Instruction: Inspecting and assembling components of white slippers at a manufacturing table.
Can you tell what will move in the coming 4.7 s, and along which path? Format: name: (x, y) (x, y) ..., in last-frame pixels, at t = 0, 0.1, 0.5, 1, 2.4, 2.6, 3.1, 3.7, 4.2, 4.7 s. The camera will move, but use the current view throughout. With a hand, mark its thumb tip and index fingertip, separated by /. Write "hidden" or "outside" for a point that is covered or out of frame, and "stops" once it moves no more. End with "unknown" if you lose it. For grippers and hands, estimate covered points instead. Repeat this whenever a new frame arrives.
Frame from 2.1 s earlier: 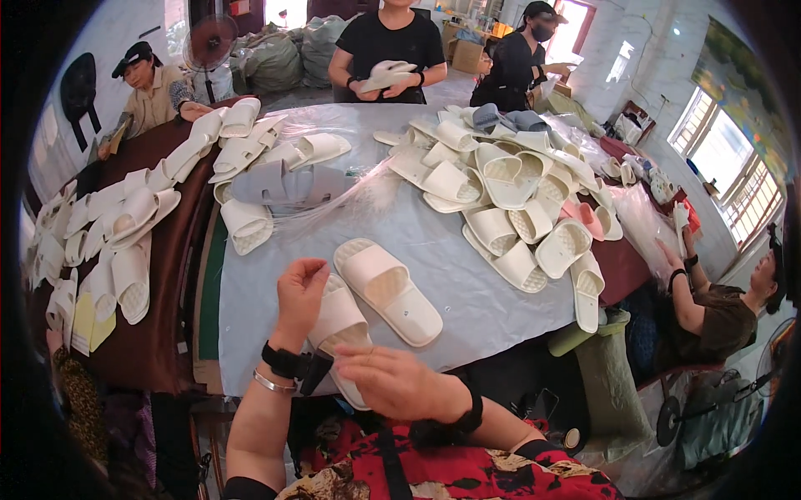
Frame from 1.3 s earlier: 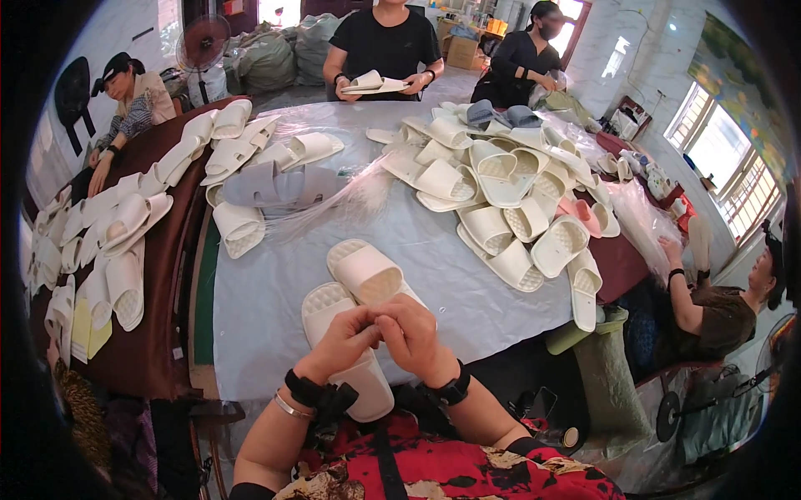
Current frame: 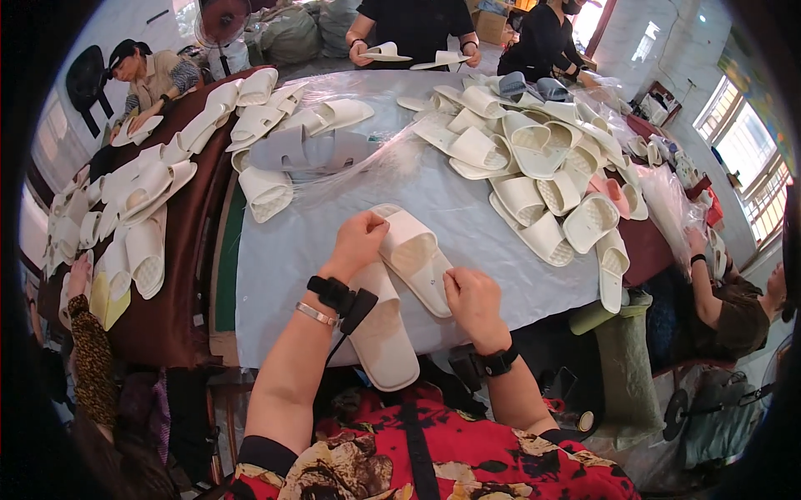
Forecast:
white slipper with quilted insole: (414, 259) (414, 259) (436, 262) (426, 260) (433, 263) stops
left hand: (386, 225)/(383, 226) (388, 230)/(384, 231) (394, 238)/(393, 241) (402, 245)/(401, 248) (364, 269)/(368, 263) (367, 282)/(370, 272) (368, 286)/(367, 280) stops
right hand: (447, 275)/(451, 279) (444, 275)/(450, 282) (429, 267)/(432, 271) (425, 266)/(421, 265) (390, 270)/(390, 266) (385, 275)/(387, 271) (383, 279)/(379, 271) (384, 283)/(381, 275) (386, 282)/(383, 275) (382, 288)/(384, 284)

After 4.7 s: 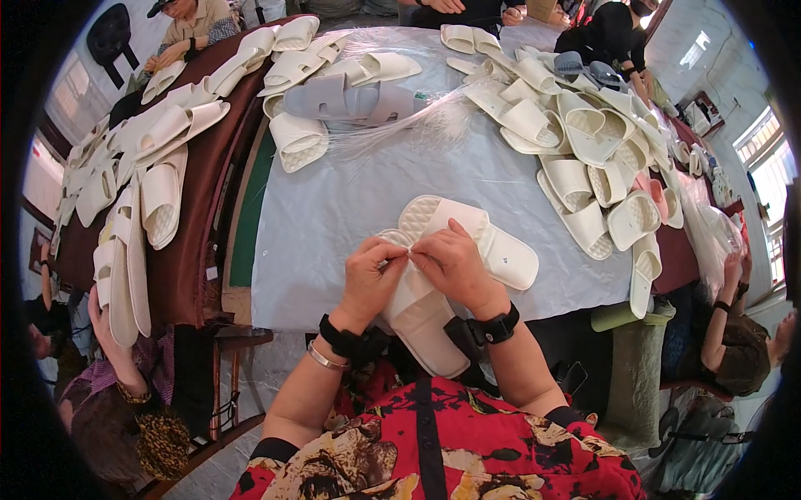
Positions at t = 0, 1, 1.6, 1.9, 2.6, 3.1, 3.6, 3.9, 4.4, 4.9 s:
white slipper with quilted insole: (421, 312) (421, 312) (421, 312) (421, 312) (421, 312) (421, 312) (419, 301) (488, 232) hidden hidden
white slipper with quilted insole: (474, 237) (474, 237) (474, 237) (474, 237) (474, 237) (468, 238) (446, 242) (515, 168) hidden hidden
left hand: (403, 257)/(404, 251) (406, 259)/(405, 256) (404, 258)/(404, 252) (405, 253)/(403, 249) (390, 244)/(385, 236) (335, 235)/(331, 230) (331, 238)/(331, 235) (330, 238)/(331, 237) (325, 245)/(325, 242) (273, 215)/(276, 209)
right hand: (416, 256)/(418, 253) (418, 259)/(420, 255) (417, 258)/(416, 252) (419, 256)/(414, 248) (440, 249)/(436, 234) (460, 295)/(471, 251) (426, 279)/(422, 265) (526, 212)/(517, 191) (452, 256)/(453, 250) (437, 286)/(436, 269)

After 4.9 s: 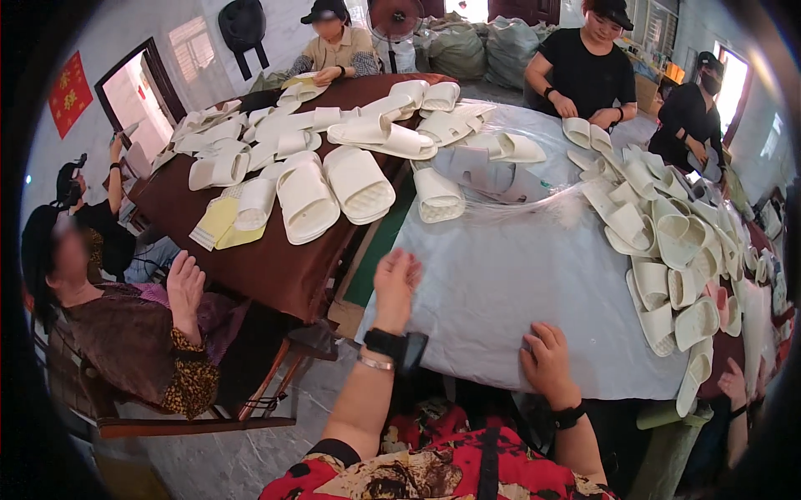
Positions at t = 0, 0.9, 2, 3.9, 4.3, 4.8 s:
white slipper with quilted insole: (358, 182) (495, 287) (494, 322) stops
white slipper with quilted insole: (367, 204) (513, 238) (551, 322) (561, 314) stops
left hand: (404, 254)/(406, 250) (464, 332)/(466, 310) (464, 318)/(453, 301) (475, 250)/(474, 237) (472, 249)/(467, 248) (404, 297)/(401, 293)
right hand: (525, 352)/(529, 338) (550, 329)/(564, 310) (578, 314)/(580, 299) (578, 355)/(578, 358) stops

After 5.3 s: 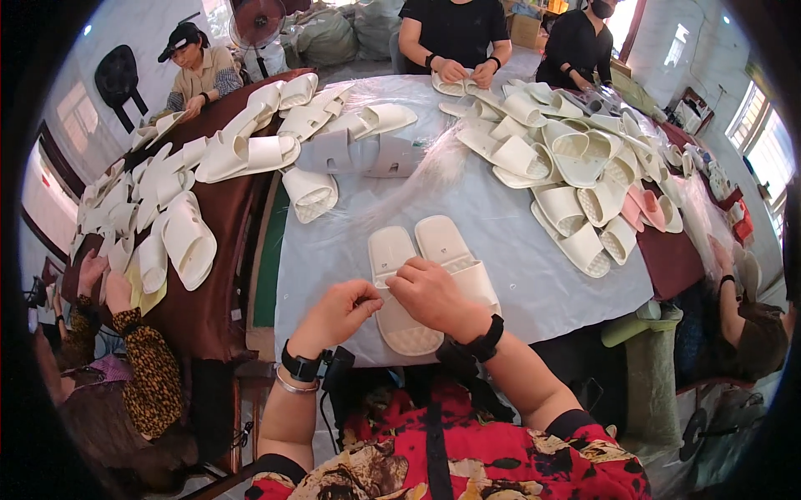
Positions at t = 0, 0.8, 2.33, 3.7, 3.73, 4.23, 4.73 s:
white slipper with quilted insole: (398, 295) (398, 295) (402, 307) (414, 284) stops
white slipper with quilted insole: (456, 265) (456, 265) (456, 265) (456, 265) (456, 265) (470, 284) (465, 281)
thin clear plastic tie: (383, 289) (416, 301) hidden hidden hidden hidden hidden
left hand: (377, 303)/(376, 303) (397, 231)/(397, 217) (434, 298)/(429, 308) (447, 253)/(448, 248) (448, 254)/(449, 250) (463, 277)/(465, 276) (446, 261)/(446, 259)
right hand: (399, 292)/(394, 281) (413, 301)/(411, 289) (449, 348)/(450, 343) (512, 341)/(519, 351) (512, 344)/(520, 353) (486, 320)/(493, 325) (499, 303)/(504, 302)

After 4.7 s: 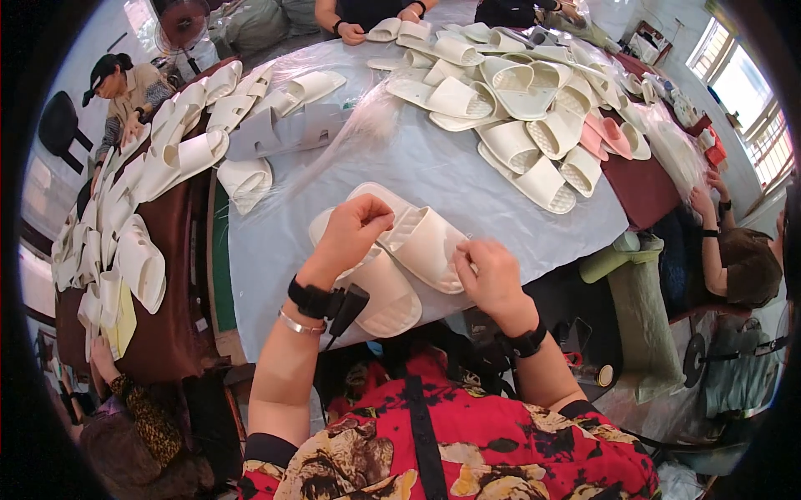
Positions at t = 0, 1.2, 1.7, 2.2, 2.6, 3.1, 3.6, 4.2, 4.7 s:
white slipper with quilted insole: (416, 240) (403, 231) (403, 231) (403, 231) (403, 231) (403, 231) (403, 231) (403, 231) (394, 230)
left hand: (390, 222)/(390, 220) (402, 269)/(400, 265) (406, 270)/(405, 265) (408, 272)/(406, 268) (410, 272)/(407, 270) (409, 274)/(407, 270) (407, 271)/(404, 270) (398, 270)/(395, 269) (325, 270)/(320, 264)
right hand: (456, 258)/(461, 256) (419, 259)/(420, 249) (418, 258)/(421, 249) (418, 258)/(419, 250) (418, 259)/(420, 250) (418, 259)/(420, 251) (416, 264)/(417, 255) (415, 274)/(404, 260) (403, 263)/(400, 243)

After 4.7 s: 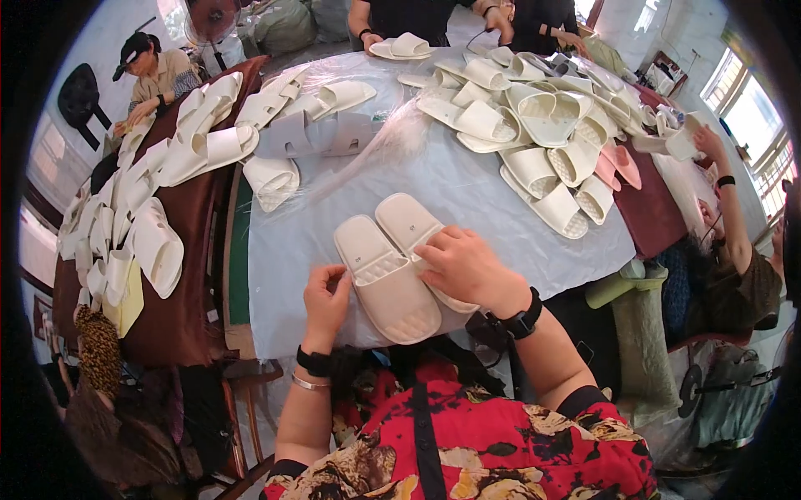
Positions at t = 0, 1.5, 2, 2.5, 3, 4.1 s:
white slipper with notched strap: (156, 247) (156, 247) (156, 247) (197, 272) (340, 280) (380, 277)
white slipper with notched strap: hidden (149, 227) (149, 227) (167, 225) (411, 246) (426, 231)
left hand: (346, 275)/(342, 270) (321, 266)/(320, 263) (178, 265)/(194, 252) (235, 293)/(240, 281) (305, 307)/(318, 296) (388, 357)/(395, 351)
right hand: (426, 275)/(424, 256) (460, 274)/(461, 265) (451, 282)/(454, 276) (450, 284)/(452, 279) (467, 253)/(474, 230) (433, 297)/(441, 292)

